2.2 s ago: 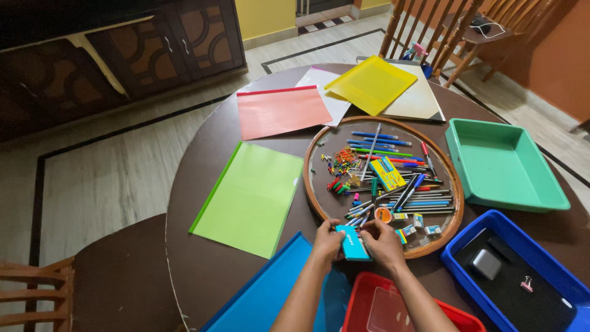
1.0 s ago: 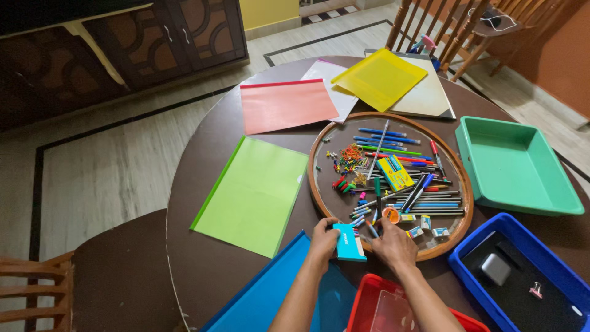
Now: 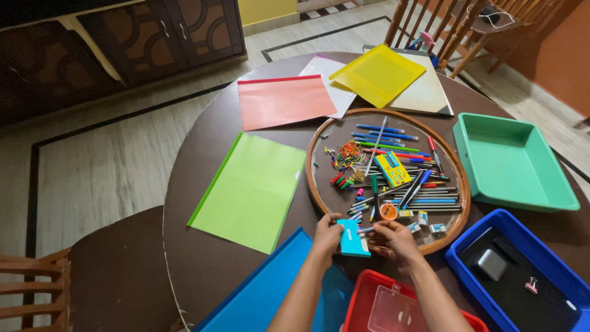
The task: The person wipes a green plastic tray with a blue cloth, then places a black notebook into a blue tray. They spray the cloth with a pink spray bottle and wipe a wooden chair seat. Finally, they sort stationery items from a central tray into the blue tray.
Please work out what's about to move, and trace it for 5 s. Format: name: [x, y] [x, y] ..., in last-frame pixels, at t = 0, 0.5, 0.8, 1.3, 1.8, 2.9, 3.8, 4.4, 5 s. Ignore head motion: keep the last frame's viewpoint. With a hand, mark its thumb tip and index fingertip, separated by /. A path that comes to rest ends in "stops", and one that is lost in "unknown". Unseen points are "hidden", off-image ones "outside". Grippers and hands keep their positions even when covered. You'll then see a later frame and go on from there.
turquoise colour pencil holder: [353, 238] [348, 235] [350, 236] [351, 235] [351, 235] [346, 233] stops
small colour pencil: [372, 214] [372, 214] [372, 214] [372, 218] [376, 226] [359, 232] hidden hidden hidden
left hand: [342, 228]/[342, 216] [337, 225]/[337, 213] [341, 225]/[341, 213] [342, 224]/[340, 212] [340, 224]/[338, 212] [336, 223]/[335, 211] stops
right hand: [377, 225]/[374, 225] [374, 233]/[371, 233] [371, 233]/[368, 231] [375, 223]/[369, 214] [370, 233]/[378, 228] [360, 233]/[360, 227] [358, 221]/[357, 217] [368, 217]/[368, 219] [357, 227]/[355, 224]

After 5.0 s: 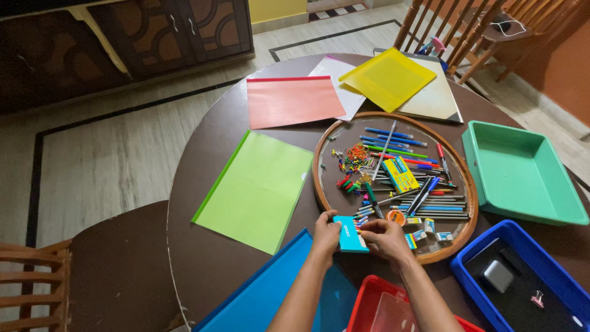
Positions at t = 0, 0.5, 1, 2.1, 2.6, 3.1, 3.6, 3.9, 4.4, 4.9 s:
right hand: [362, 232]/[361, 229] [365, 237]/[367, 222] [365, 237]/[368, 228] [367, 225]/[362, 224] [364, 220]/[360, 220] [359, 234]/[363, 228] [370, 226]/[371, 216] [373, 221]/[369, 218] [360, 225]/[359, 228] [359, 229]/[360, 231]

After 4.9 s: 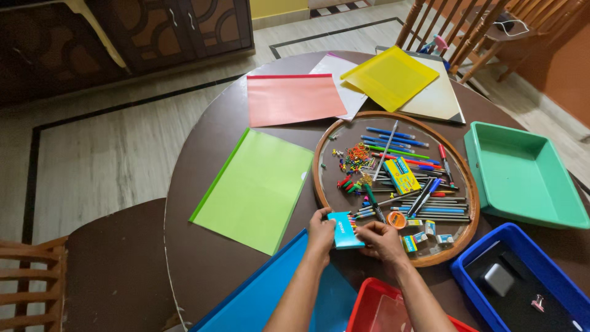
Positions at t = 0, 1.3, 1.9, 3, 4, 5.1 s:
small colour pencil: [366, 215] [364, 230] [361, 230] hidden hidden hidden
small colour pencil: [365, 208] [365, 208] hidden [383, 228] [371, 239] hidden
left hand: [334, 221]/[332, 210] [334, 221]/[332, 208] [338, 223]/[330, 209] [342, 226]/[339, 213] stops
right hand: [359, 230]/[361, 232] [373, 223]/[371, 224] [372, 225]/[364, 231] [383, 235]/[380, 218] [374, 238]/[370, 248] [378, 242]/[382, 231]

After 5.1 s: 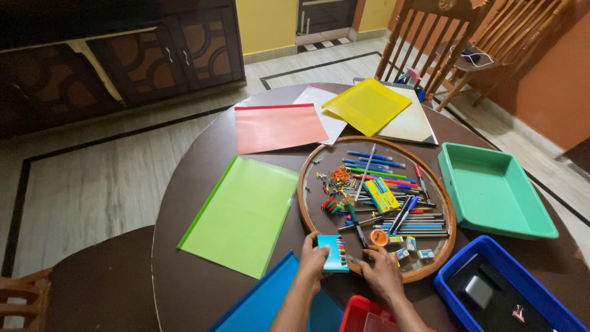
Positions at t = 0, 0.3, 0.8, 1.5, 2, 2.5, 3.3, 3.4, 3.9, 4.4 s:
turquoise colour pencil holder: [332, 254] [329, 249] [324, 245] [327, 248] [327, 248] [325, 252] [334, 253] [336, 254] [343, 256] [343, 254]
small colour pencil: hidden hidden hidden hidden [374, 259] [374, 259] [364, 262] [363, 265] [369, 262] [368, 257]
left hand: [327, 248]/[318, 233] [324, 245]/[315, 231] [318, 240]/[308, 226] [321, 242]/[312, 228] [322, 245]/[314, 229] [318, 249]/[309, 232] [329, 249]/[317, 232] [332, 252]/[320, 232] [339, 255]/[328, 240] [341, 256]/[327, 232]
right hand: [362, 262]/[365, 251] [367, 257]/[369, 244] [388, 235]/[392, 229] [372, 249]/[372, 241] [403, 262]/[399, 254] [378, 267]/[384, 261] [369, 265]/[373, 255] [368, 266]/[373, 255] [372, 266]/[375, 257] [371, 256]/[373, 245]

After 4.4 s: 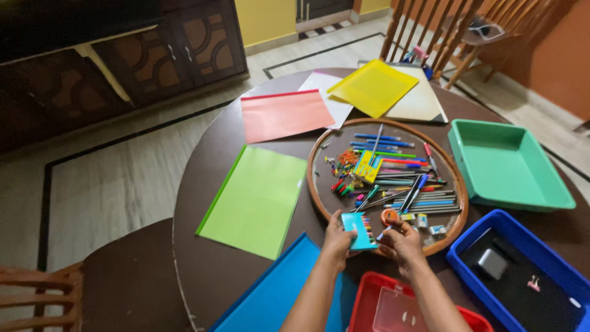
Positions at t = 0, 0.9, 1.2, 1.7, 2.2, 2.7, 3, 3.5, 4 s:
small colour pencil: hidden hidden hidden [396, 238] [394, 239] [384, 243] [390, 236] [390, 235] [382, 239]
right hand: [386, 232]/[387, 222] [385, 238]/[387, 231] [382, 236]/[381, 238] [396, 230]/[399, 228] [392, 246]/[398, 237] [390, 247]/[390, 238] [391, 241]/[391, 227] [389, 236]/[393, 225] [386, 236]/[379, 233]

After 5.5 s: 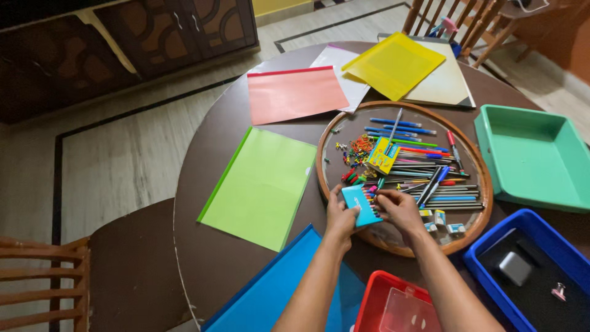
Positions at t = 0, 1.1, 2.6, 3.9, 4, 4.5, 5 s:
turquoise colour pencil holder: [362, 206] [348, 176] [341, 204] [345, 207] stops
yellow colour pencil box: [383, 155] [378, 160] [374, 233] [374, 228] [375, 229] [376, 234] [379, 239]
left hand: [359, 210]/[340, 186] [346, 180]/[327, 159] [339, 204]/[319, 194] [352, 210]/[323, 198] [352, 210]/[323, 197] [355, 212]/[326, 197] [354, 214]/[326, 201]
right hand: [380, 198]/[376, 195] [367, 171]/[388, 145] [376, 253]/[374, 207] [368, 245]/[376, 211] [367, 245]/[375, 210] [370, 244]/[378, 215] [368, 245]/[377, 217]

